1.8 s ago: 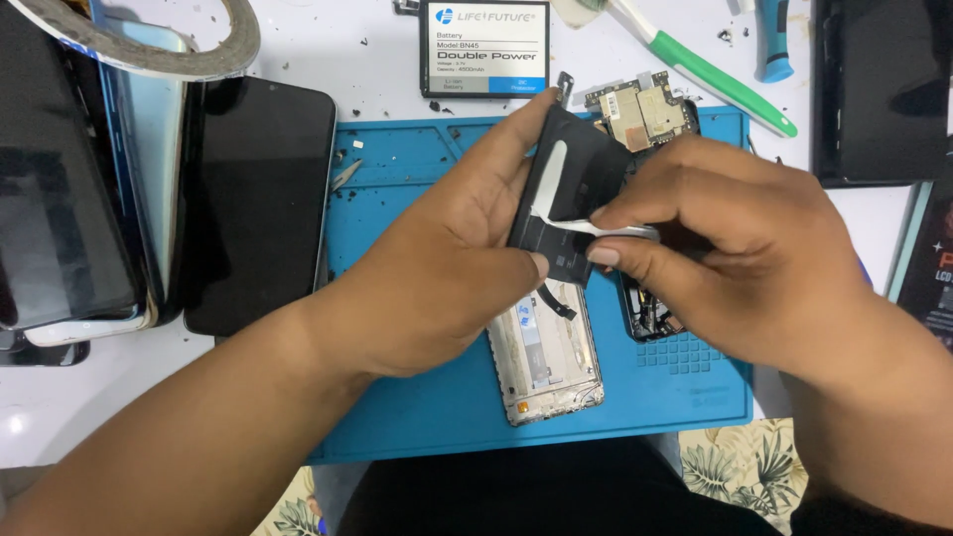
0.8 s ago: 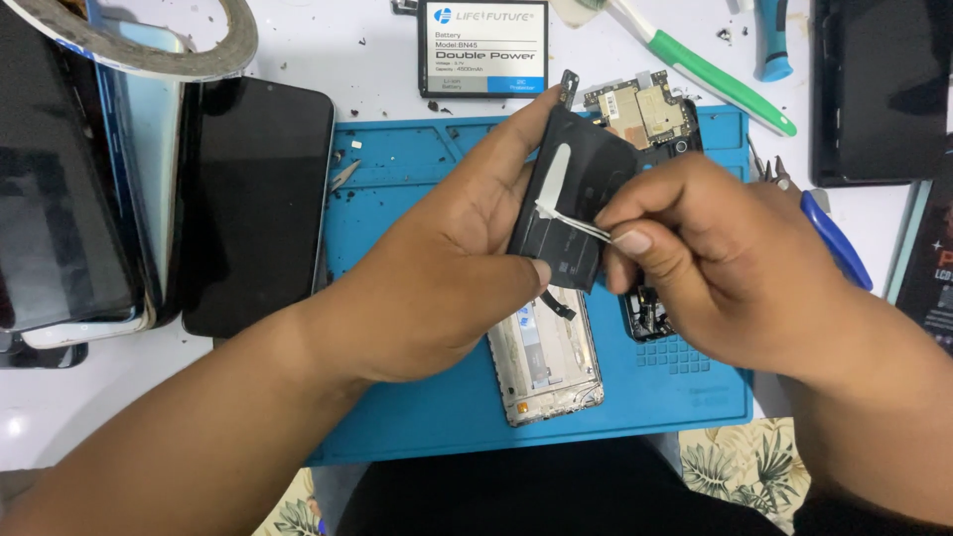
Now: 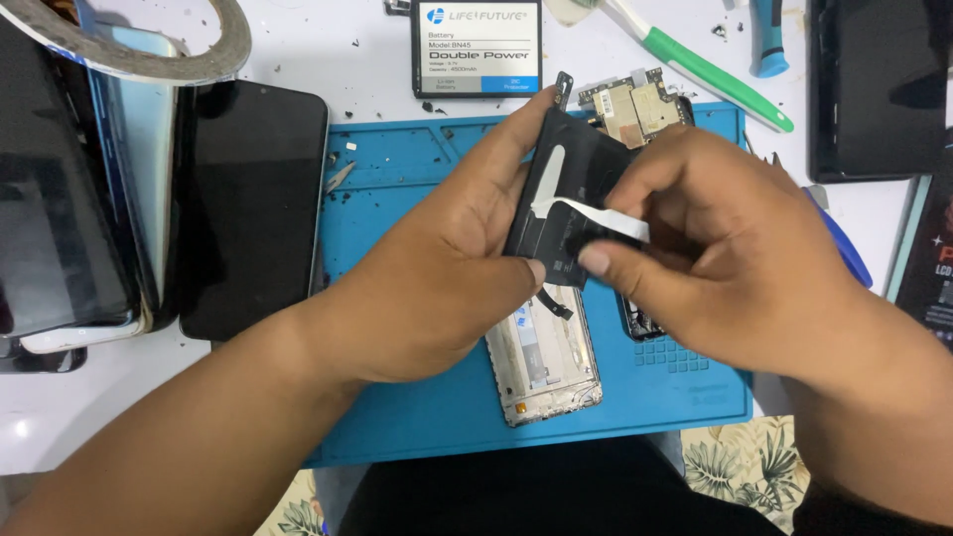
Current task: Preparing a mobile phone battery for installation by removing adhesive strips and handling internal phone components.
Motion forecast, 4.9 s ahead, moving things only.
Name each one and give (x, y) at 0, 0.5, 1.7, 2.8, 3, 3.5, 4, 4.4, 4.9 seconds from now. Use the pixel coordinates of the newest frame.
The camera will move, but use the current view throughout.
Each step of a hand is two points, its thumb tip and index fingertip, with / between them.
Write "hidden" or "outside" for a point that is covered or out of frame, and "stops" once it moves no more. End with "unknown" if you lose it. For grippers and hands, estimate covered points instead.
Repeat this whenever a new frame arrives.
black phone battery: (569, 197) (567, 200) (567, 197) (574, 206) (570, 200) (569, 206) (562, 212) (566, 216) (559, 205)
curved metal tweezers: (618, 223) (619, 228) (595, 214) (600, 220) (625, 227) (602, 211) (599, 209) (601, 209) (597, 183)
left hand: (551, 267)/(559, 88) (548, 273)/(570, 90) (549, 265)/(559, 87) (563, 248)/(601, 113) (562, 241)/(594, 107) (569, 265)/(593, 99) (564, 269)/(595, 104) (565, 271)/(597, 104) (556, 266)/(569, 94)
right hand: (591, 258)/(626, 214) (601, 248)/(606, 212) (626, 217)/(617, 215) (630, 212)/(625, 242) (597, 254)/(613, 219) (624, 203)/(628, 208) (628, 220)/(610, 209) (632, 206)/(620, 205) (621, 195)/(622, 183)

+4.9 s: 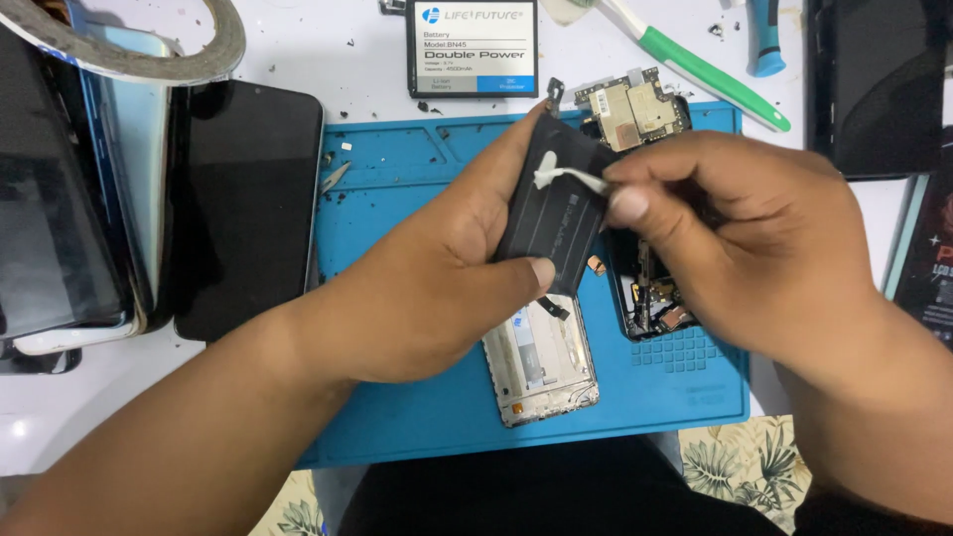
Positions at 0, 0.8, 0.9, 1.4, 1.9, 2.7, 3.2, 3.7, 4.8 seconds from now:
black phone battery: (555, 205) (559, 231) (564, 228) (554, 226) (547, 227) (550, 238) (554, 230) stops
curved metal tweezers: (594, 183) (592, 228) (612, 236) (586, 214) (593, 200) (591, 201) (597, 204) (587, 193) (594, 198)
white adhesive strip: (545, 170) (553, 200) (551, 199) (549, 190) (544, 186) stops
left hand: (552, 266)/(566, 94) (569, 282)/(619, 123) (570, 272)/(626, 140) (553, 269)/(601, 124) (557, 263)/(591, 110) (556, 269)/(606, 137) (554, 228)/(597, 127) stops
right hand: (618, 195)/(619, 183) (623, 235)/(615, 200) (589, 263)/(610, 225) (617, 222)/(621, 201) (593, 221)/(606, 166) (627, 221)/(602, 201) (621, 223)/(615, 219) (606, 211)/(606, 192) (629, 210)/(598, 187)

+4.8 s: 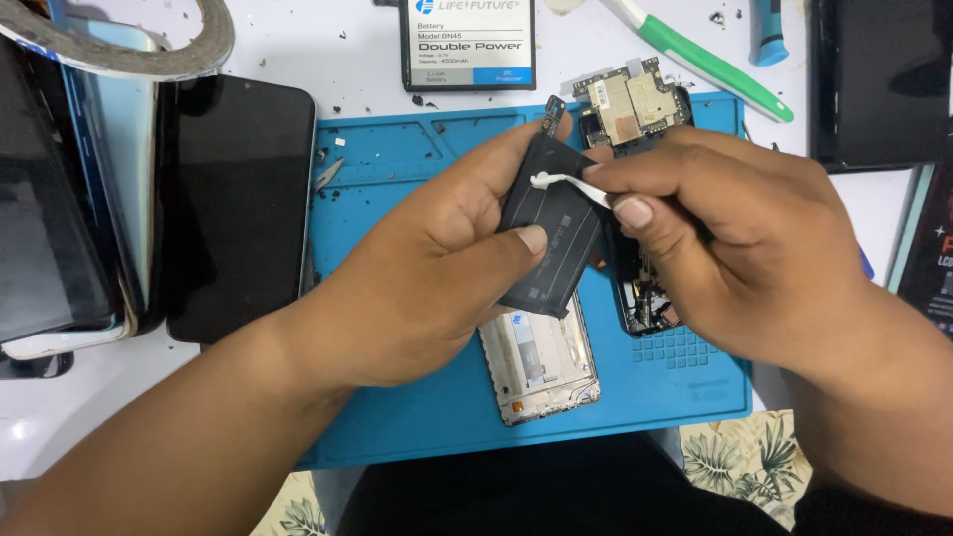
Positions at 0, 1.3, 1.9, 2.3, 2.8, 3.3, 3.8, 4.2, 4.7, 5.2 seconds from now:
black phone battery: (549, 225) (550, 223) (549, 220) (557, 227) (545, 219) (540, 193) (536, 195) (535, 191) (537, 184) (579, 192)
curved metal tweezers: (594, 194) (599, 185) (617, 201) (604, 192) (609, 181) (803, 53) hidden hidden hidden (732, 170)
white adhesive strip: (541, 180) (544, 173) (542, 176) (553, 186) (580, 154) (824, 29) hidden hidden hidden hidden
left hand: (553, 225)/(593, 121) (549, 241)/(590, 114) (547, 242)/(589, 114) (551, 248)/(593, 117) (535, 243)/(573, 114) (530, 209)/(549, 85) (526, 211)/(555, 88) (525, 205)/(542, 83) (529, 183)/(546, 69) (550, 195)/(589, 158)
right hand: (631, 205)/(598, 182) (629, 206)/(623, 188) (598, 209)/(615, 192) (645, 204)/(620, 190) (640, 211)/(622, 181) (787, 81)/(757, 96) (917, 27)/(847, 65) (775, 11)/(776, 65) (705, 89)/(735, 18) (622, 204)/(642, 118)

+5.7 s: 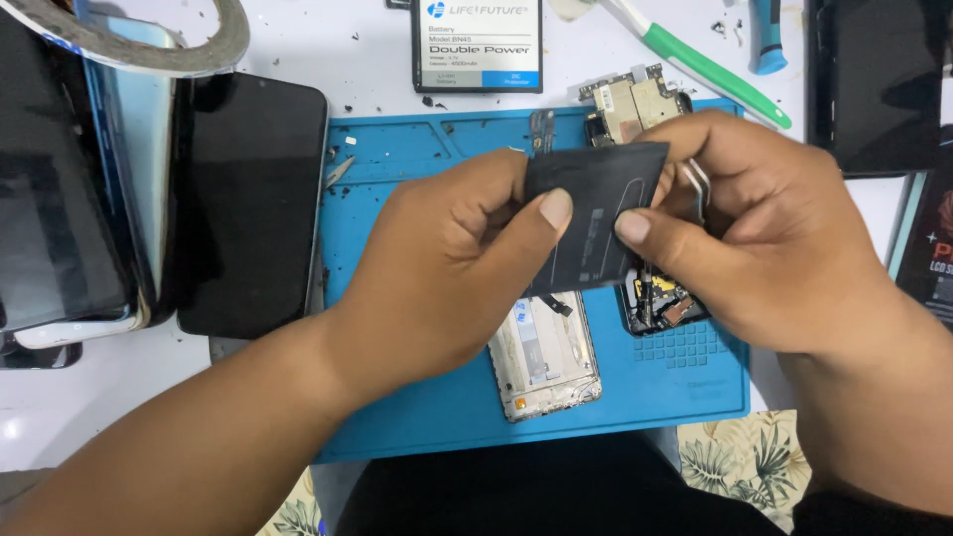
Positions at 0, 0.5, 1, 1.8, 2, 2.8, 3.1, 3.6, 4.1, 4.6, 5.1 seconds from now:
black phone battery: (591, 217) (604, 246) (611, 162) (611, 135) (691, 77) (621, 110) (562, 104) (511, 105) stops
curved metal tweezers: (698, 186) (701, 196) (696, 194) (714, 177) (791, 103) (707, 148) (678, 154) (697, 171) (798, 109) (693, 232) (745, 216)
black flex ribbon cable: (554, 302) (554, 302) (554, 302) (554, 302) (554, 302) (486, 190) (508, 202) (537, 216) (539, 222) (529, 204) (527, 206)
small charging circuit board: (660, 286) (660, 286) (660, 286) (660, 286) (660, 286) (660, 286) (660, 286) (660, 286) (660, 286) (660, 286) (694, 252)
left hand: (557, 198)/(525, 247) (575, 220)/(510, 281) (582, 233)/(598, 219) (587, 233)/(594, 153) (534, 175)/(517, 100) (493, 151)/(482, 169) (513, 169)/(507, 141) (538, 195)/(548, 194) (536, 199)/(534, 205) (517, 175)/(534, 137) (521, 172)/(536, 142)
right hand: (627, 216)/(629, 194) (635, 234)/(610, 215) (611, 242)/(613, 205) (617, 223)/(617, 119) (698, 128)/(723, 54) (627, 166)/(632, 89) (617, 160)/(617, 103) (606, 195)/(608, 163) (688, 125)/(713, 104) (683, 297)/(681, 264) (718, 255)/(690, 232)

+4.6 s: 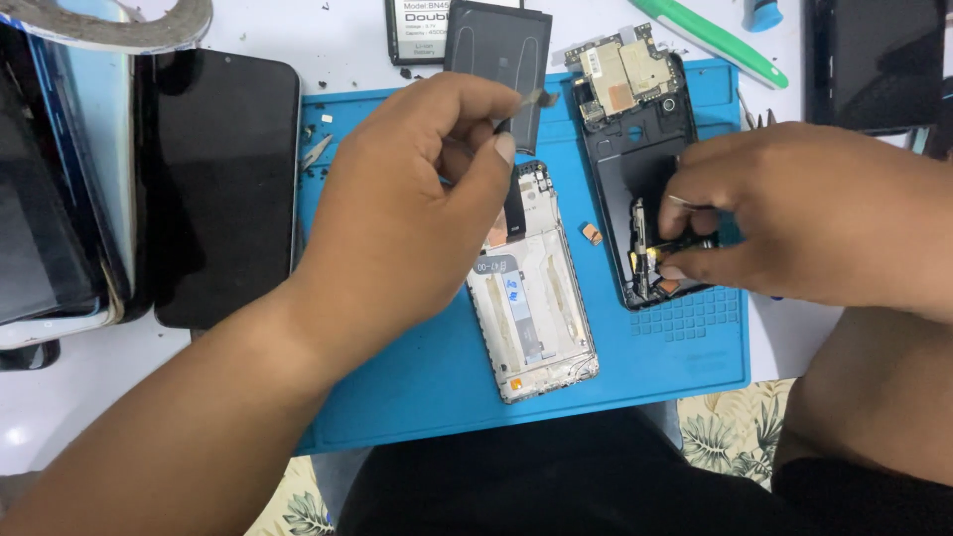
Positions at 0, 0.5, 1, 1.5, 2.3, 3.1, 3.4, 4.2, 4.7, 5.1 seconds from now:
curved metal tweezers: (688, 203) (742, 182) (762, 156) (774, 222) hidden (756, 145) (731, 149) (679, 185) (742, 144) (700, 189)
black flex ribbon cable: (511, 171) (508, 173) (513, 179) (531, 211) (559, 281) (611, 199) (603, 202) (590, 230) (584, 220) (573, 211)
small charging circuit board: (655, 259) (689, 221) (668, 201) (633, 265) (602, 254) (580, 229) (579, 235) hidden hidden hidden
left hand: (500, 145)/(517, 104) (504, 142)/(519, 110) (512, 146)/(534, 133) (540, 184)/(530, 160) (556, 222)/(603, 208) (559, 236)/(606, 188) (558, 239)/(571, 223) (593, 256)/(549, 222) (553, 250)/(554, 242) (524, 170)/(534, 187)
right hand: (680, 270)/(677, 236) (714, 224)/(685, 202) (683, 210)/(688, 185) (687, 245)/(655, 259) (677, 261)/(664, 252) (645, 157)/(640, 131) (615, 194)/(624, 159) (584, 240)/(625, 204) (629, 161)/(674, 120) (624, 230)/(618, 206)

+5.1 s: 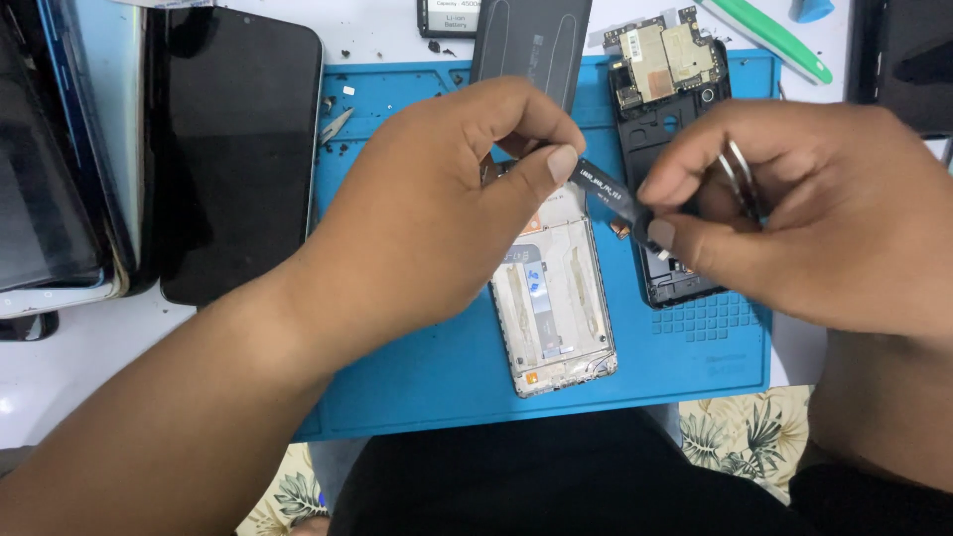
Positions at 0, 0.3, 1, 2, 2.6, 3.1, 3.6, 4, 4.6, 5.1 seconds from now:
curved metal tweezers: (742, 182) (720, 193) (692, 196) (812, 164) (843, 156) (727, 172) (805, 140) (796, 120) (791, 130) (781, 115)
black flex ribbon cable: (614, 198) (611, 206) (618, 170) (637, 165) (662, 165) (724, 224) (750, 143) (737, 145) (750, 138) (774, 133)
small charging circuit board: hidden hidden hidden hidden hidden hidden (527, 186) (561, 186) (583, 198) (592, 153)
left hand: (564, 151)/(572, 171) (563, 160)/(584, 149) (553, 141)/(553, 148) (584, 161)/(581, 162) (593, 149)/(584, 149) (617, 188)/(604, 182) (546, 223)/(595, 139) (578, 213)/(610, 143) (578, 207)/(614, 151) (583, 168)/(596, 168)
right hand: (656, 222)/(652, 196) (665, 249)/(648, 218) (640, 308)/(619, 159) (680, 174)/(698, 151) (727, 140)/(717, 141) (626, 183)/(623, 162) (670, 171)/(684, 131) (654, 183)/(671, 117) (659, 168)/(678, 137) (666, 156)/(673, 139)

